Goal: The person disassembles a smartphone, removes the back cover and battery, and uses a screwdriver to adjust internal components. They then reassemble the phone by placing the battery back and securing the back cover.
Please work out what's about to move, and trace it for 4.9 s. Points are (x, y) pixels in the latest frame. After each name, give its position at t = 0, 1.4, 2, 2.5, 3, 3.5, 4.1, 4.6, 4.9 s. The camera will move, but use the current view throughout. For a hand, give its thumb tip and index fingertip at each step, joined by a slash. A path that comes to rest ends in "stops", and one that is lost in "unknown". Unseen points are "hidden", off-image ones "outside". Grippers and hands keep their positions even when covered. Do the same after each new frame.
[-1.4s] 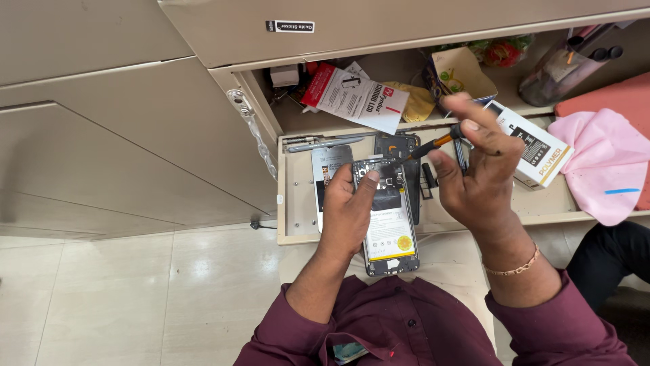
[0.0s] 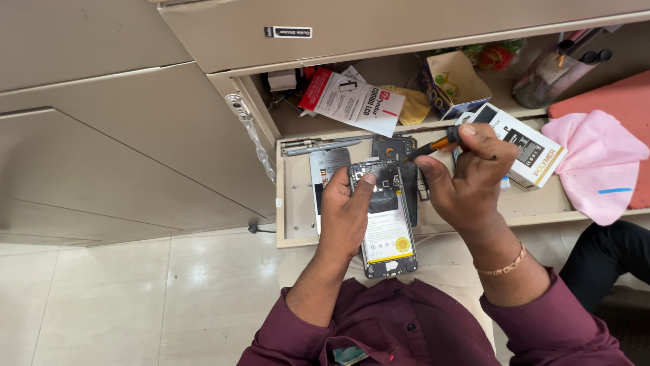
black and orange screwdriver: (422, 150) (406, 143) (418, 137) (396, 157) (408, 154) (434, 118) (422, 129) (420, 131) (405, 156)
left hand: (372, 175)/(378, 172) (370, 174)/(376, 172) (380, 186)/(386, 178) (383, 187)/(389, 170) (386, 187)/(393, 176) (382, 185)/(390, 177) stops
right hand: (421, 158)/(469, 134) (409, 151)/(417, 149) (406, 151)/(405, 147) (391, 170)/(391, 162) (396, 171)/(403, 166) (427, 129)/(447, 78) (404, 145)/(455, 97) (402, 149)/(447, 97) (395, 169)/(422, 142)

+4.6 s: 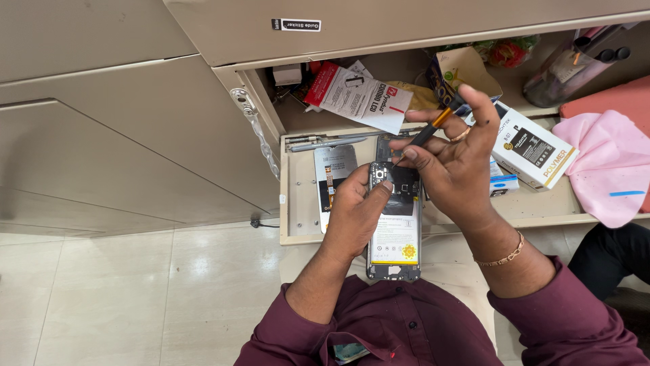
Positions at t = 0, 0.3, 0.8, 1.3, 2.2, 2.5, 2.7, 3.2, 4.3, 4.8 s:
black and orange screwdriver: (431, 128) (415, 153) (423, 155) (415, 149) (418, 148) (420, 149) (429, 150) (417, 152) (424, 155) (450, 125)
left hand: (390, 184)/(397, 170) (388, 183)/(395, 170) (388, 185)/(396, 171) (388, 184)/(396, 174) (387, 182)/(395, 173) (387, 183)/(396, 172) (386, 184)/(395, 173) (386, 183)/(394, 172) (387, 184)/(397, 173) (369, 177)/(378, 153)
right hand: (411, 146)/(460, 93) (403, 166)/(433, 139) (408, 167)/(451, 130) (417, 168)/(450, 139) (420, 163)/(457, 132) (420, 160)/(460, 127) (415, 162)/(464, 126) (416, 172)/(454, 139) (421, 167)/(460, 142) (448, 134)/(440, 126)

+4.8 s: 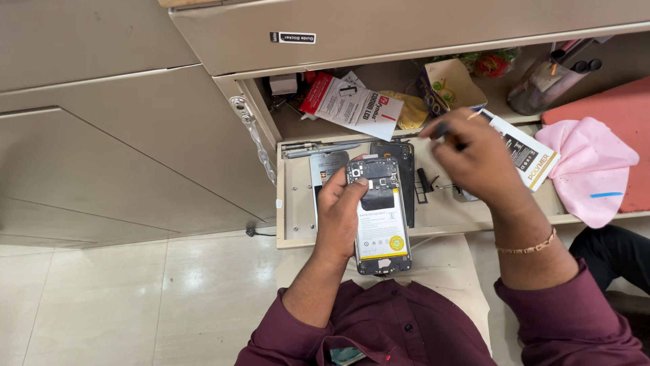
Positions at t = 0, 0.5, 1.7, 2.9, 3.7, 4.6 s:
opened smartphone with exposed battery: (380, 216) (377, 213) (376, 213) (380, 214) (390, 218) (395, 227)
black and orange screwdriver: (439, 132) (413, 162) (413, 158) (407, 162) (430, 147) (408, 166)
left hand: (363, 183)/(371, 160) (350, 188)/(364, 154) (349, 188)/(364, 156) (360, 189)/(370, 156) (380, 195)/(379, 159) (388, 203)/(395, 163)
right hand: (437, 141)/(429, 133) (416, 172)/(419, 167) (414, 165)/(412, 160) (407, 172)/(411, 166) (415, 157)/(414, 152) (388, 179)/(387, 173)

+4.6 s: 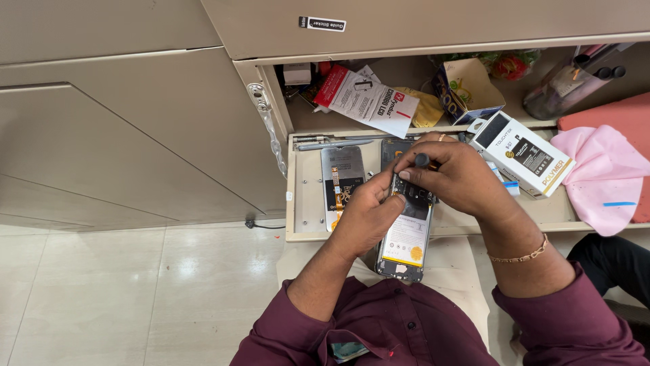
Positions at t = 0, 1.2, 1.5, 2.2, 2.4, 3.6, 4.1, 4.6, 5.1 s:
black and orange screwdriver: (426, 163) (436, 134) (449, 123) (436, 135) (435, 135) (434, 151) (424, 160) (424, 155) (436, 158)
right hand: (404, 175)/(403, 168) (439, 166)/(422, 140) (442, 132)/(464, 87) (422, 146)/(466, 94) (421, 147)/(465, 97) (416, 164)/(462, 139) (410, 170)/(450, 146) (414, 174)/(452, 148) (414, 169)/(468, 142)

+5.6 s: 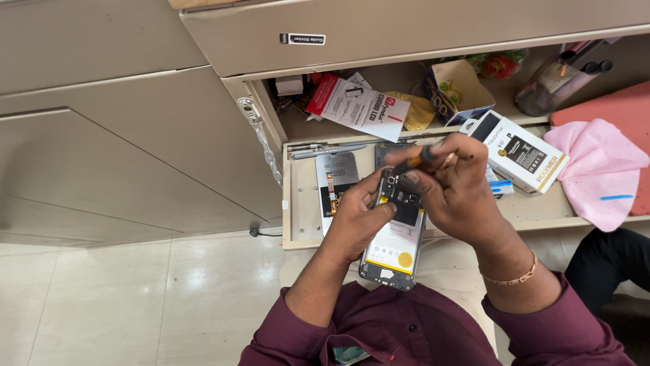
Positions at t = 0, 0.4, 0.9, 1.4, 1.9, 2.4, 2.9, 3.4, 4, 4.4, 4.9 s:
opened smartphone with exposed battery: (395, 229) (397, 231) (397, 230) (397, 225) (370, 197) (376, 201) (376, 201) (391, 212) (396, 214) stops
black and orange screwdriver: (409, 164) (416, 157) (412, 153) (432, 142) (417, 138) (406, 141) (409, 141) (403, 143) (394, 174) (400, 173) (405, 171)
left hand: (393, 210)/(401, 170) (394, 211)/(404, 170) (395, 209)/(405, 169) (394, 205)/(402, 164) (355, 182)/(346, 148) (360, 183)/(353, 146) (360, 184)/(353, 147) (378, 199)/(378, 151) (385, 205)/(376, 157) stops
right hand: (409, 180)/(439, 157) (411, 170)/(446, 142) (406, 167)/(439, 136) (420, 149)/(462, 123) (410, 148)/(415, 143) (406, 147)/(415, 149) (406, 148)/(413, 147) (406, 145)/(408, 137) (383, 183)/(377, 173) stops

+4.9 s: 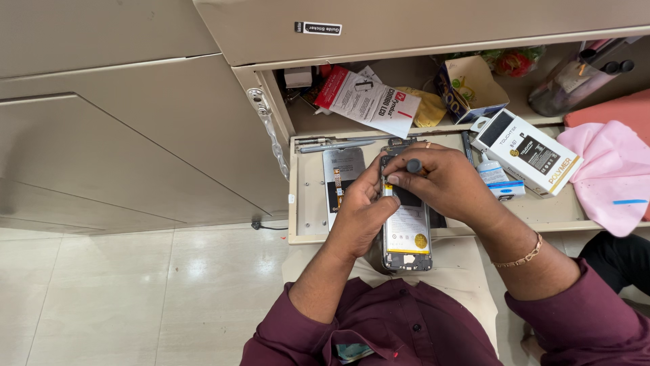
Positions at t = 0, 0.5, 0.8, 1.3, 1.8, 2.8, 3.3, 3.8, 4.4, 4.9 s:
black and orange screwdriver: (416, 168) (409, 178) (411, 177) (390, 195) (390, 189) (402, 166) (410, 173) (434, 149) (437, 149) (420, 160)
right hand: (394, 180)/(390, 171) (396, 188)/(388, 175) (398, 187)/(389, 176) (402, 199)/(397, 186) (398, 195)/(397, 174) (391, 177)/(393, 162) (396, 186)/(394, 175) (410, 162)/(411, 159) (405, 165)/(403, 162) (395, 180)/(392, 175)

